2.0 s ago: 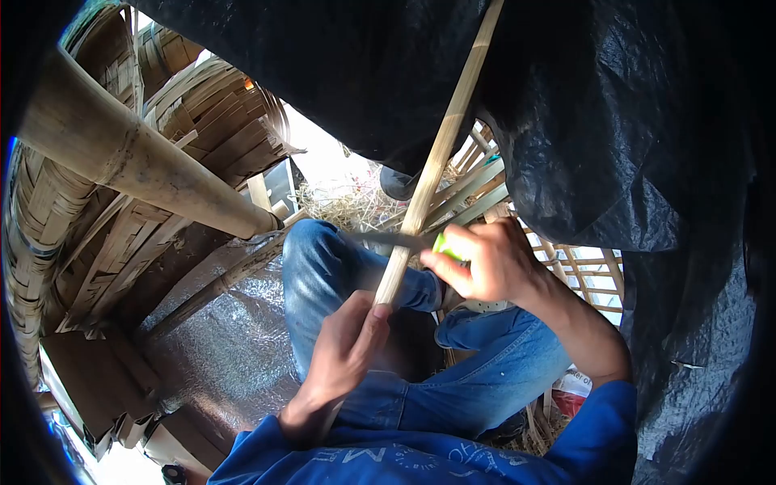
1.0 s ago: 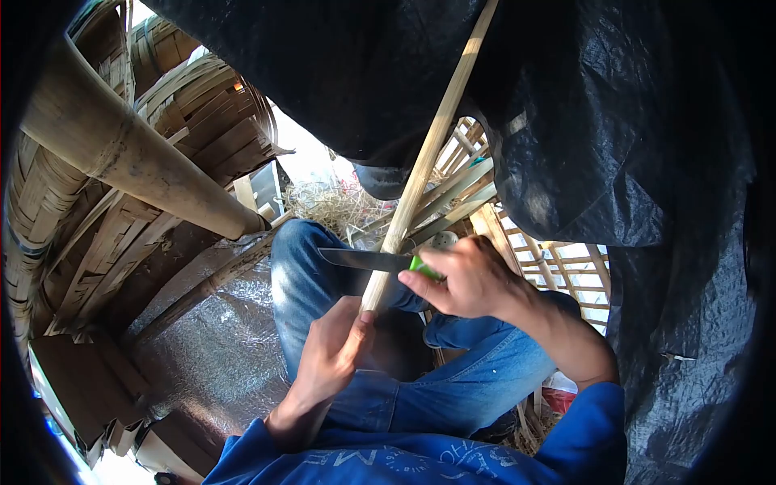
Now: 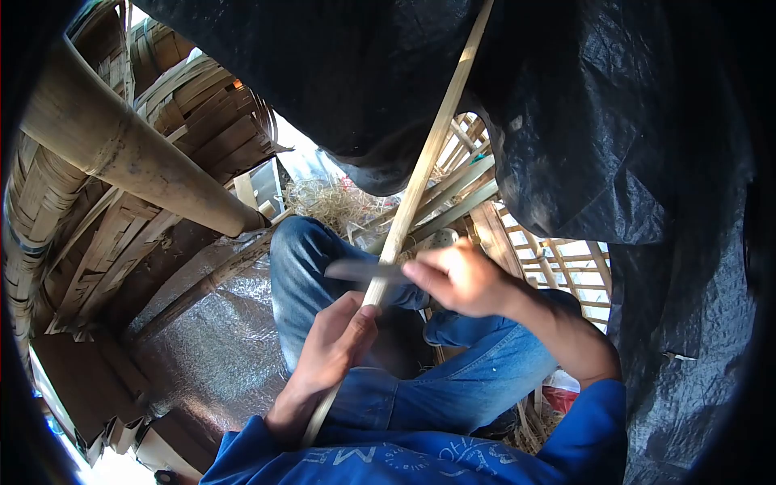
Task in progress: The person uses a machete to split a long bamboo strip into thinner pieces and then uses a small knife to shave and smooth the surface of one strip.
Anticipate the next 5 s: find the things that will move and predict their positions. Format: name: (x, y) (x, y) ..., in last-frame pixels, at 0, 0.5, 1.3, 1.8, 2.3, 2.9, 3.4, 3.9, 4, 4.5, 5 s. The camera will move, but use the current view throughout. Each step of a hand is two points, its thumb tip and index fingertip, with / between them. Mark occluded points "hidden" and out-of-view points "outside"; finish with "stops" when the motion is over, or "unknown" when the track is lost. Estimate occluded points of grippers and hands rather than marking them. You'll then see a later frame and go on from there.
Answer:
long pale bamboo strip: (398, 228) (400, 225) (397, 239) (391, 245) (398, 241) (395, 232) (394, 234) (405, 229) (407, 229) (402, 239) (420, 231)
small knife with green handle: (395, 274) (425, 213) (453, 177) (416, 214) (388, 261) (437, 187) (433, 194) (428, 209) (395, 277) (413, 235) (434, 205)
left hand: (370, 302)/(380, 314) (369, 309)/(377, 321) (375, 309)/(383, 304) (375, 307)/(375, 277) (374, 311)/(376, 280) (363, 300)/(387, 300) (363, 301)/(388, 303) (368, 307)/(388, 295) (371, 302)/(391, 288) (376, 304)/(396, 302) (368, 311)/(391, 314)
right hand: (412, 265)/(430, 275) (433, 212)/(448, 237) (465, 171)/(472, 200) (427, 212)/(450, 239) (398, 259)/(421, 256) (449, 186)/(456, 216) (436, 205)/(451, 237) (439, 213)/(456, 243) (406, 276)/(430, 284) (423, 235)/(439, 262) (450, 192)/(456, 210)

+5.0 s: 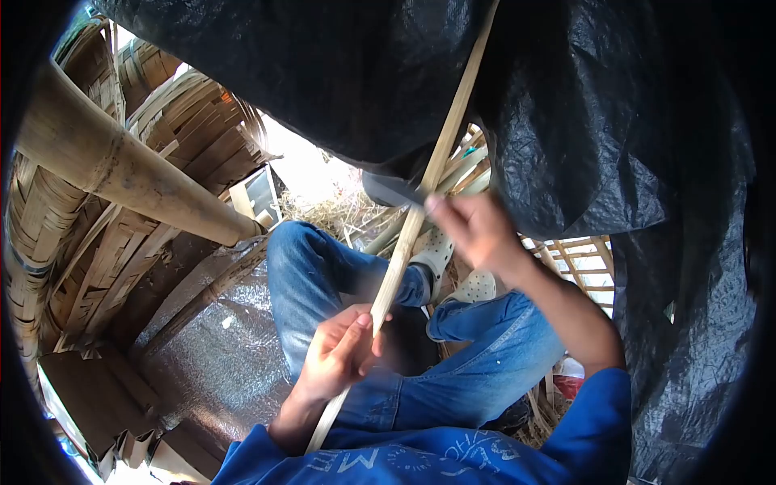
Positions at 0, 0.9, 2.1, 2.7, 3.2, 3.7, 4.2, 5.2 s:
long pale bamboo strip: (411, 228) (409, 221) (396, 232) (401, 240) (401, 244) (401, 253) (399, 245) (396, 269)
small knife with green handle: (422, 200) (390, 264) (403, 208) (443, 166) (439, 158) (411, 241) (396, 268) (426, 203)
left hand: (362, 313)/(387, 314) (365, 304)/(387, 309) (354, 311)/(370, 326) (360, 334)/(373, 345) (349, 344)/(366, 357) (360, 339)/(372, 350) (363, 335)/(374, 348) (364, 355)/(366, 335)
right hand: (437, 185)/(447, 204) (403, 259)/(423, 254) (398, 239)/(411, 249) (455, 179)/(463, 199) (449, 174)/(460, 197) (414, 247)/(418, 244) (408, 276)/(425, 276) (434, 205)/(444, 226)

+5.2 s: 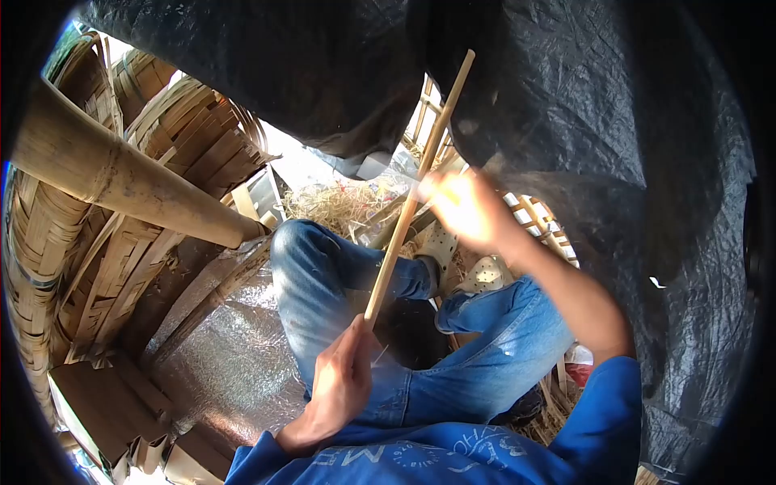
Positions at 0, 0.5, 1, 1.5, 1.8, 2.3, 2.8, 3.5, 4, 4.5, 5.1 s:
long pale bamboo strip: (392, 252) (400, 236) (388, 232) (428, 228) (400, 237) (379, 256) (382, 273) (389, 276) (380, 280) (377, 296) (373, 286)
small knife with green handle: (417, 186) (388, 270) (417, 186) (487, 125) (435, 167) (454, 131) (469, 125) (436, 171) (463, 130) (429, 178) (443, 147)
left hand: (365, 342)/(366, 321) (372, 328)/(381, 315) (355, 323)/(373, 313) (356, 347)/(377, 348) (374, 284)/(390, 293) (364, 310)/(363, 304) (367, 323)/(365, 300) (368, 331)/(376, 332) (354, 329)/(367, 353) (358, 333)/(366, 355) (352, 321)/(367, 339)
right hand: (424, 186)/(437, 207) (422, 200)/(435, 218) (428, 189)/(443, 215) (491, 111)/(475, 139) (429, 178)/(426, 195) (466, 143)/(471, 174) (465, 141)/(472, 175) (444, 180)/(456, 204) (449, 161)/(469, 198) (437, 183)/(446, 211) (435, 178)/(451, 211)

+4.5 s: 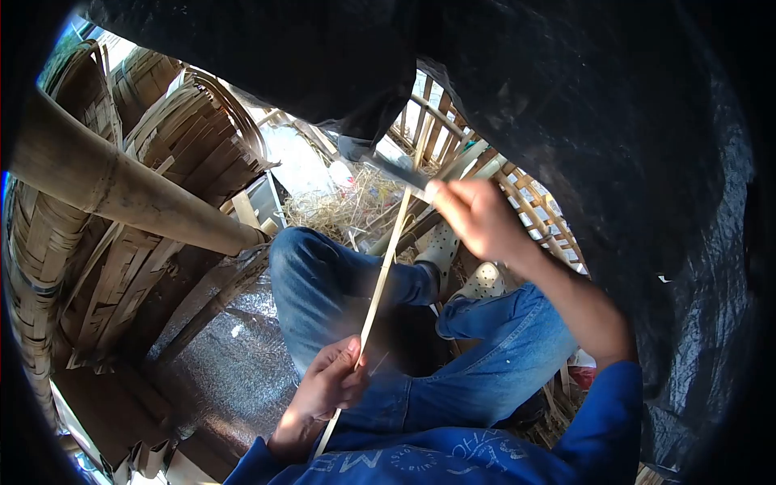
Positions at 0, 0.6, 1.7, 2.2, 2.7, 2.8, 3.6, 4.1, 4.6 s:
long pale bamboo strip: (373, 306) (369, 296) (378, 275) (384, 277) (381, 280) (379, 282) (368, 273) (374, 270) (372, 263)
small knife with green handle: (424, 187) (439, 155) (441, 174) (433, 173) (412, 219) (469, 127) (526, 108) (452, 152) (423, 186)
left hand: (355, 342)/(363, 364) (349, 331)/(363, 349) (351, 352)/(349, 355) (360, 344)/(359, 322) (355, 344)/(356, 323) (353, 344)/(360, 331) (343, 350)/(349, 366) (350, 310)/(362, 336) (355, 298)/(370, 320)
right hand: (432, 192)/(442, 219) (431, 187)/(448, 219) (454, 172)/(469, 192) (463, 150)/(472, 188) (434, 199)/(449, 218) (473, 140)/(481, 175) (510, 123)/(520, 143) (459, 157)/(460, 171) (443, 166)/(446, 181)

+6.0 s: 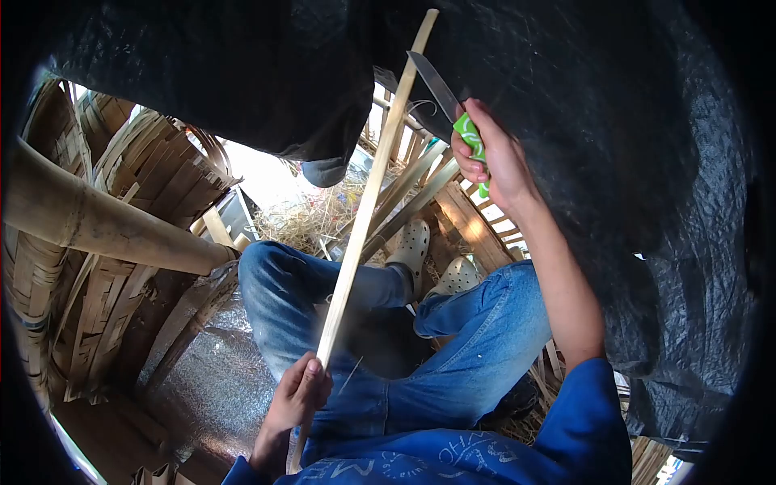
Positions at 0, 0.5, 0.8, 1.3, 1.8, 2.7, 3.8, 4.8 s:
long pale bamboo strip: (354, 249) (352, 241) (330, 232) (337, 210) (396, 180) (374, 200) (362, 190) (348, 186)
small knife with green handle: (457, 116) (460, 110) (470, 106) (482, 103) (481, 97) (449, 118) (367, 219) (352, 195)
left hand: (315, 362)/(326, 380) (306, 335)/(319, 360) (297, 301)/(313, 324) (308, 242)/(324, 268) (288, 321)/(301, 345) (276, 340)/(284, 364) (280, 328)/(285, 358) (290, 298)/(309, 323)
right hand: (464, 106)/(461, 121) (461, 106)/(456, 119) (471, 102)/(466, 116) (484, 96)/(480, 111) (480, 103)/(477, 120) (438, 140)/(444, 178) (388, 195)/(400, 226) (363, 216)/(376, 240)

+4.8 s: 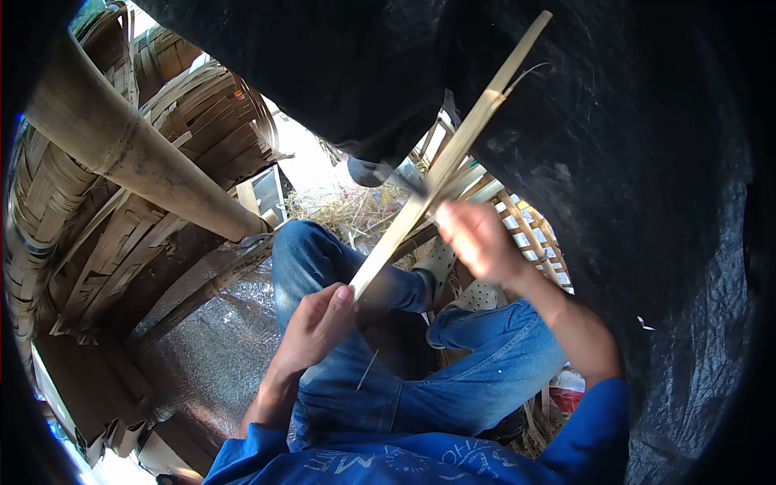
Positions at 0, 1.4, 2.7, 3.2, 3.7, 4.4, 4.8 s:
long pale bamboo strip: (427, 192) (466, 180) (448, 167) (431, 166) (433, 163) (470, 214) (455, 212)
small knife with green handle: (429, 201) (540, 138) (460, 181) (466, 158) (472, 145) (525, 147) (502, 166)
left hand: (346, 286)/(356, 313) (341, 303)/(341, 329) (351, 294)/(353, 325) (347, 289)/(353, 322) (358, 280)/(369, 309) (342, 363)/(343, 385) (304, 363)/(305, 375)
right hand: (436, 223)/(440, 248) (532, 151)/(516, 155) (456, 210)/(459, 238) (436, 224)/(445, 247) (476, 171)/(474, 191) (509, 158)/(494, 154) (501, 176)/(489, 188)

